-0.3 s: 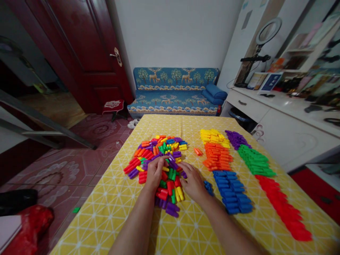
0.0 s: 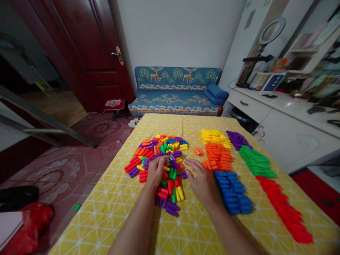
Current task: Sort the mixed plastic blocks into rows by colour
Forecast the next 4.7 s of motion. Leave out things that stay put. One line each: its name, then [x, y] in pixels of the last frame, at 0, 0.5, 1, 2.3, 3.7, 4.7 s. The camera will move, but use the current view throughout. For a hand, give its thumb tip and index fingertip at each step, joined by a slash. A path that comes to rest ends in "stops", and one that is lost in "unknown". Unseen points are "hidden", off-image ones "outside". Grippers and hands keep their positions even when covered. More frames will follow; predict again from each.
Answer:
orange plastic block: [206, 165] [204, 166] [200, 172] [212, 165] [218, 164] hidden
orange plastic block: [199, 152] [199, 152] [199, 152] [199, 152] [199, 152] [234, 150]
right hand: [190, 170]/[184, 162] [204, 168]/[200, 160] [203, 175]/[196, 165] [219, 164]/[217, 160] [217, 162]/[221, 161] [228, 148]/[228, 148]

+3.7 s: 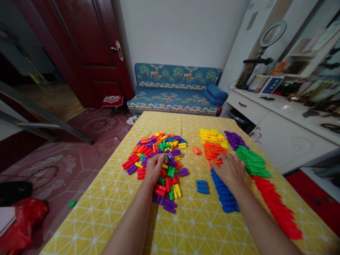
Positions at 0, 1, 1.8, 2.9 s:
orange plastic block: [197, 151] [232, 150] hidden hidden
purple plastic block: [184, 172] [184, 172] [184, 172] [186, 181]
right hand: [215, 161]/[218, 160] [226, 148]/[225, 148] [210, 161]/[208, 157] [189, 185]/[181, 176]

